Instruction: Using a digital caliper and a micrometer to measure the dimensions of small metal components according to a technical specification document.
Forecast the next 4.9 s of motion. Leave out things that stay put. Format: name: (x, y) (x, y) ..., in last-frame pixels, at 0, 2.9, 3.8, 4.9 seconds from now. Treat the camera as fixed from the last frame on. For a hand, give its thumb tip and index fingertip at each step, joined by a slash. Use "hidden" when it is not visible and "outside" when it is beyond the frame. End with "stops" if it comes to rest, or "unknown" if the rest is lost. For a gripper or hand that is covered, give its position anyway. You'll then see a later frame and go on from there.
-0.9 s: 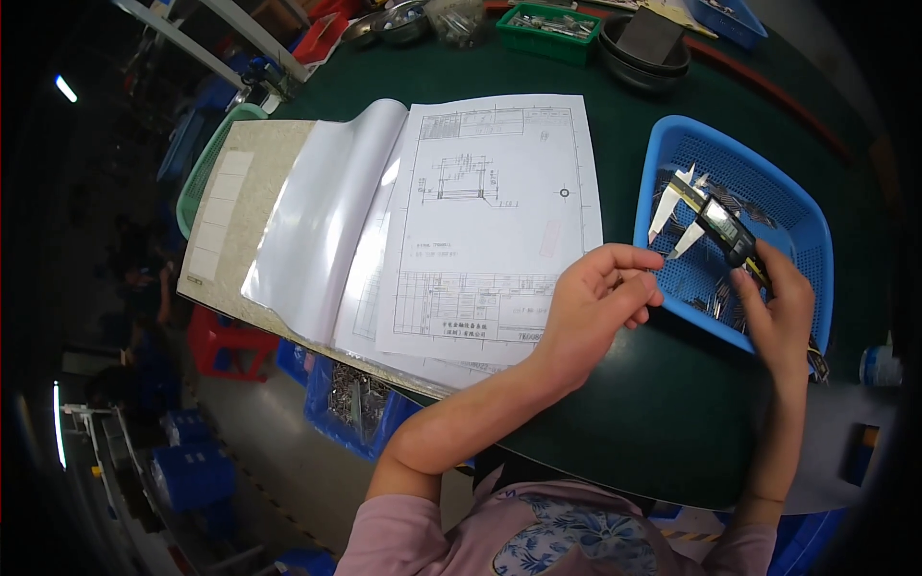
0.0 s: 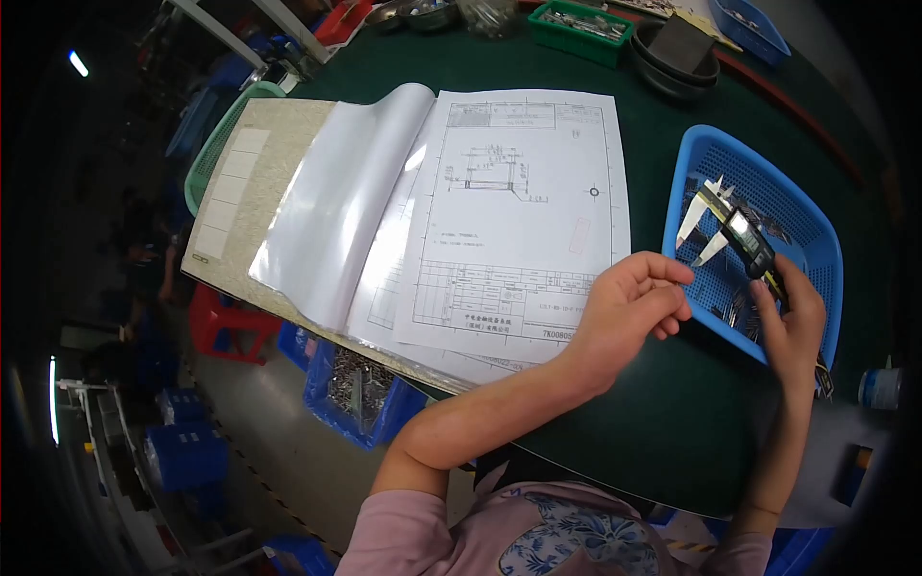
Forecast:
digital caliper: (746, 240) (742, 244) (741, 240) (664, 202)
left hand: (678, 290)/(686, 279) (667, 292)/(683, 284) (469, 178)/(473, 153) (591, 209)/(693, 229)
right hand: (761, 286)/(772, 256) (757, 286)/(770, 259) (754, 284)/(768, 258) (700, 274)/(698, 253)

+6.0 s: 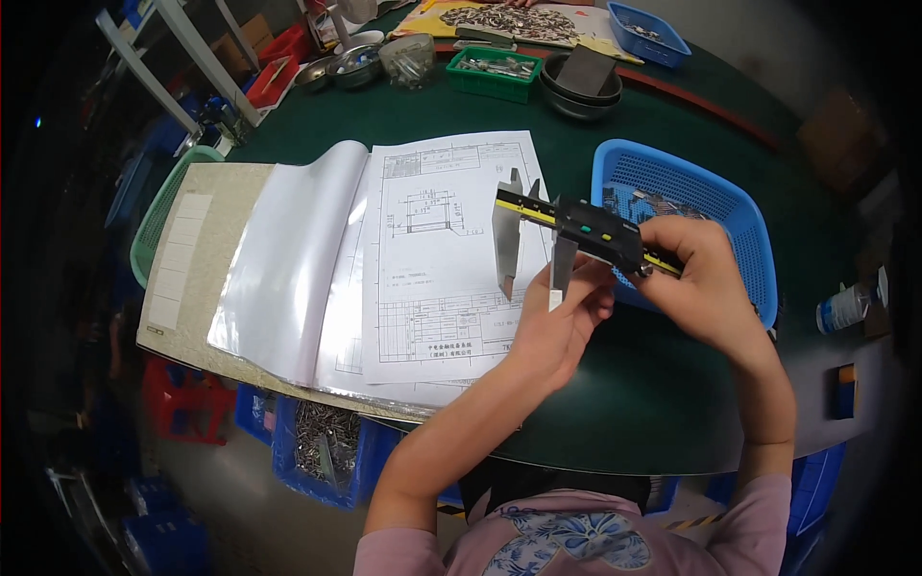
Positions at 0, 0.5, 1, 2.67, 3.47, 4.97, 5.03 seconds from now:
digital caliper: (596, 232) (683, 229) (682, 248) (668, 248) (675, 247) hidden (675, 247)
small metal pin: hidden (605, 269) (611, 288) (602, 287) (618, 287) hidden hidden
left hand: (599, 262)/(604, 259) (603, 272)/(600, 265) (609, 295)/(607, 288) (603, 298)/(600, 284) (616, 289)/(610, 285) unknown
right hand: (642, 271)/(636, 252) (698, 272)/(706, 234) (698, 284)/(708, 246) (686, 285)/(709, 264) (688, 279)/(704, 258) unknown

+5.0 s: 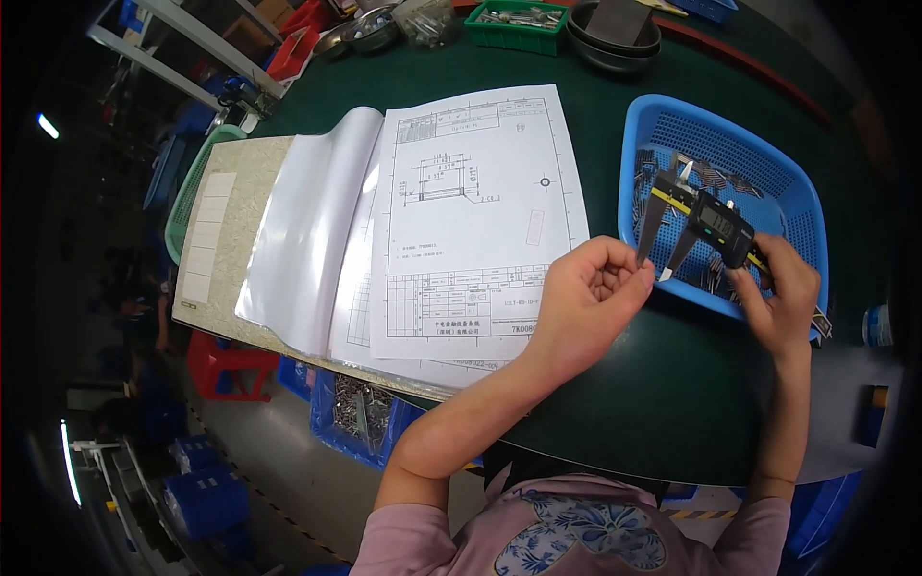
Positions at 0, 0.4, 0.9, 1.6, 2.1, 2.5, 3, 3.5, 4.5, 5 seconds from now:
digital caliper: (719, 228) (720, 228) (722, 229) (725, 230) (695, 233) (720, 231) (722, 224) (703, 207) (553, 265) (550, 267)
left hand: (648, 276)/(641, 275) (647, 278)/(642, 273) (649, 278)/(644, 273) (650, 279)/(645, 275) (625, 278)/(620, 274) (645, 278)/(641, 273) (640, 281)/(637, 284) (488, 367)/(482, 366) (481, 401)/(477, 394) (488, 400)/(480, 392)

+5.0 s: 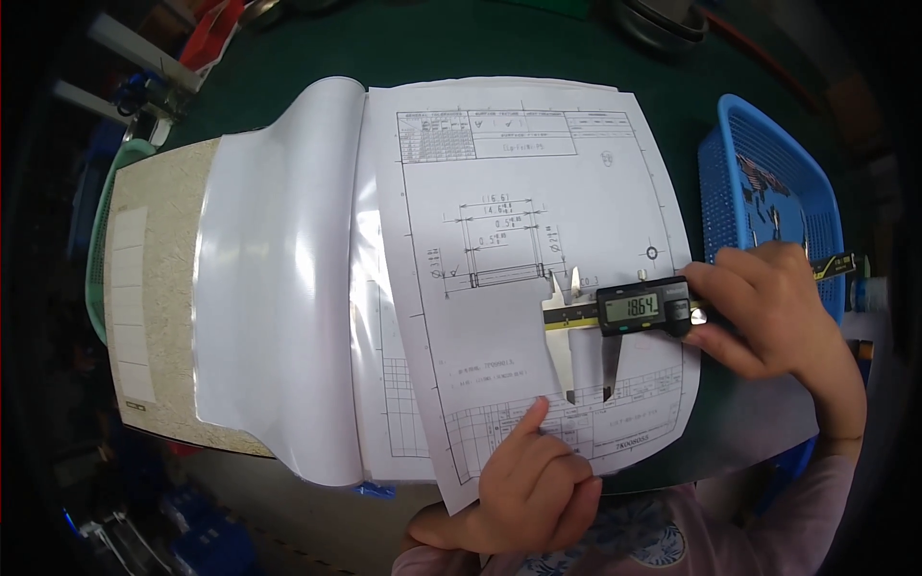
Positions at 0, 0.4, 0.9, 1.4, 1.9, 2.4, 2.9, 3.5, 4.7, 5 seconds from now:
digital caliper: (641, 308) (639, 308) (636, 308) (635, 308) (635, 310) (634, 310) (632, 311) (703, 273) (772, 339) (767, 341)
technical drawing sheet: (536, 278) (536, 278) (534, 279) (535, 279) (535, 278) (534, 279) (531, 279) (549, 291) (538, 297) (538, 297)
right hand: (697, 333)/(705, 283) (694, 333)/(702, 282) (693, 334)/(700, 285) (692, 333)/(701, 286) (691, 334)/(698, 285) (689, 333)/(698, 284) (691, 335)/(700, 286) (732, 318)/(751, 266) (775, 377)/(803, 336) (772, 379)/(802, 339)

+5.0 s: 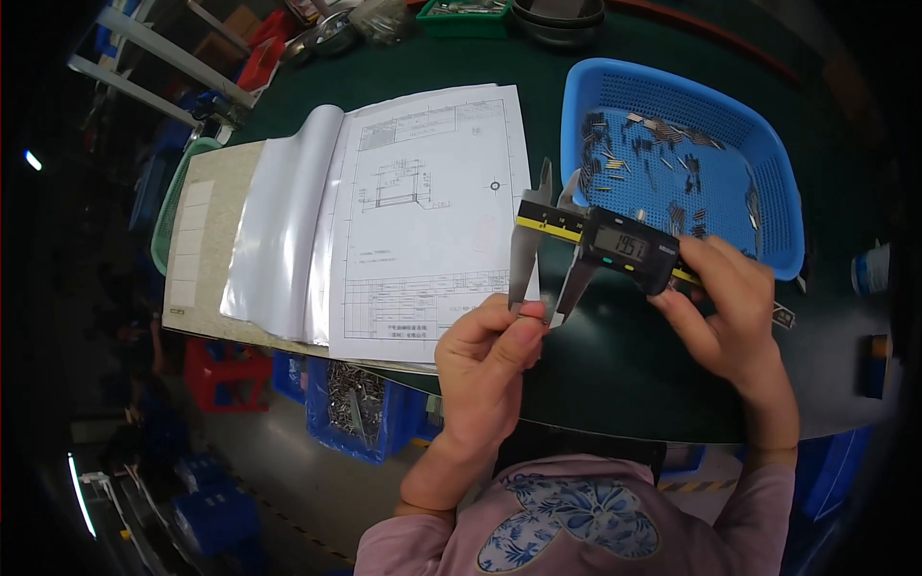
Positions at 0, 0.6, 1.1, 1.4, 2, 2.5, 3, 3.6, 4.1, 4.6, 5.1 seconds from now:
digital caliper: (630, 251) (609, 253) (613, 252) (612, 255) (594, 275) (550, 310) (554, 303) (581, 310) (618, 252) (627, 260) (631, 262)
left hand: (527, 326)/(532, 305) (516, 328)/(525, 309) (519, 331)/(525, 315) (523, 333)/(528, 313) (544, 288)/(584, 271) (562, 297)/(597, 289) (567, 301)/(607, 254) (555, 319)/(587, 293) (519, 317)/(531, 305) (514, 335)/(519, 321) (510, 334)/(514, 323)
right hand: (657, 299)/(680, 247) (650, 299)/(678, 263) (650, 297)/(680, 264) (649, 297)/(682, 268) (628, 323)/(633, 293) (599, 323)/(599, 300) (602, 316)/(604, 290) (633, 315)/(626, 295) (642, 319)/(655, 249) (654, 310)/(661, 258) (653, 311)/(669, 262)

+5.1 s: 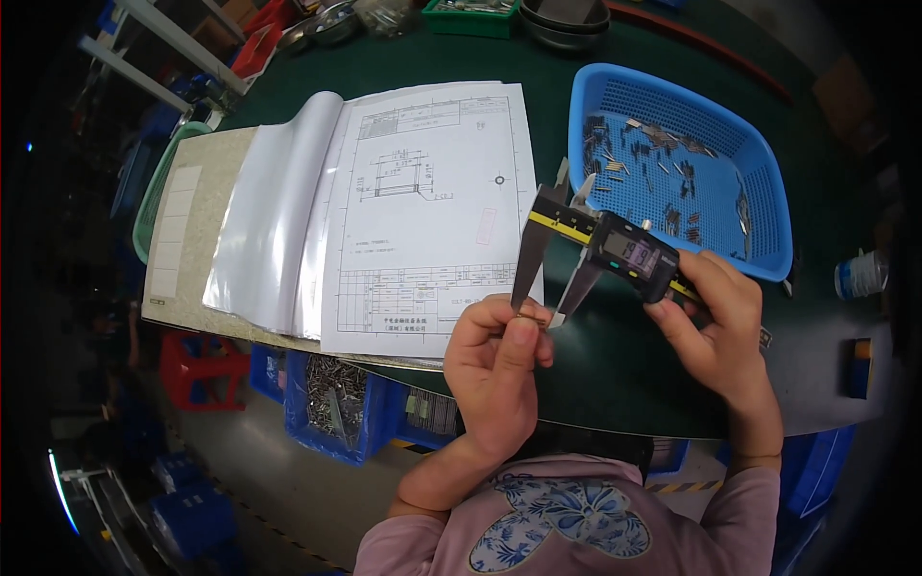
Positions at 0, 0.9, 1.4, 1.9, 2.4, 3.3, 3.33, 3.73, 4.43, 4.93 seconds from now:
digital caliper: (634, 256) (606, 261) (606, 258) (620, 256) (611, 256) (633, 261) (633, 261) (634, 260) (638, 248) (635, 244)
small metal pin: (533, 318) (517, 322) (519, 316) (532, 314) (525, 313) (515, 320) (514, 320) (518, 319) (521, 306) (532, 316)
left hand: (518, 324)/(521, 314) (513, 333)/(512, 309) (511, 328)/(511, 305) (525, 319)/(525, 301) (515, 319)/(519, 307) (524, 327)/(505, 318) (525, 327)/(505, 318) (527, 326)/(507, 317) (500, 301)/(521, 302) (510, 315)/(526, 307)

